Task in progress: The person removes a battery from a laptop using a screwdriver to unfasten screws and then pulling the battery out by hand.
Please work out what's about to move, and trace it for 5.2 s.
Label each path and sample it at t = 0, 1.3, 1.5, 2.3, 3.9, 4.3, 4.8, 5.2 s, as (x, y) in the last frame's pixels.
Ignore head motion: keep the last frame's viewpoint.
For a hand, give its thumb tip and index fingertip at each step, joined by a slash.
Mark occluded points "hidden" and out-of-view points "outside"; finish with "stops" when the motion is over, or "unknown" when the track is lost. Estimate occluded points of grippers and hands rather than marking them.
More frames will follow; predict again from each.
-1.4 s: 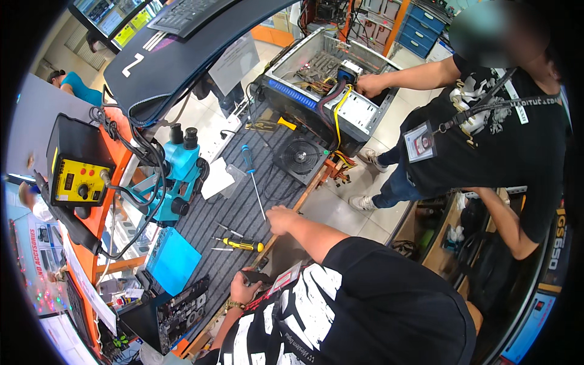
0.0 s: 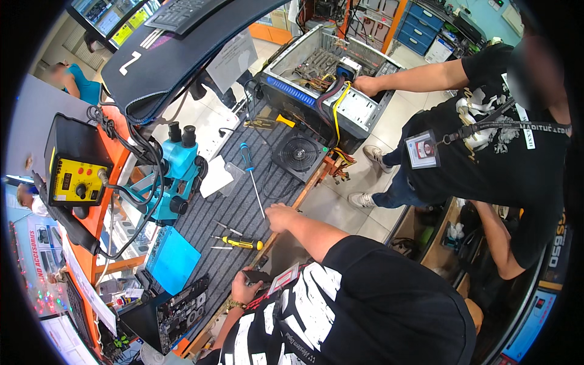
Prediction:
long black laptop battery: (258, 276) (258, 277) (258, 276) (260, 275) (286, 242) (323, 181) (331, 239) (357, 240)
left hand: (261, 283)/(251, 270) (262, 284)/(251, 270) (262, 283)/(251, 270) (261, 280)/(250, 267) (242, 323)/(236, 316) (241, 318)/(239, 316) (247, 325)/(247, 323) (247, 322)/(248, 320)
right hand: (275, 225)/(270, 215) (275, 225)/(270, 216) (275, 225)/(271, 216) (275, 224)/(270, 214) (311, 251)/(305, 232) (320, 212)/(325, 193) (343, 255)/(345, 239) (362, 257)/(370, 251)

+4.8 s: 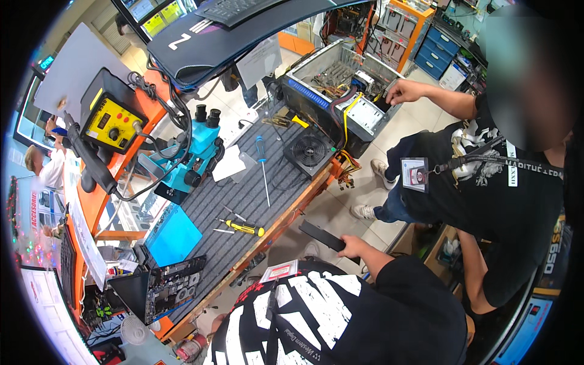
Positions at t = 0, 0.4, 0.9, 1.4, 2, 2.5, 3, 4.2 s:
long black laptop battery: (328, 240) (352, 246) (335, 237) (341, 241) (340, 242) (340, 241) (341, 241) (259, 208)
right hand: (337, 257)/(341, 242) (355, 262)/(364, 258) (339, 254)/(347, 245) (344, 257)/(353, 249) (343, 258)/(352, 249) (343, 258)/(352, 251) (345, 257)/(353, 250) (277, 227)/(285, 209)

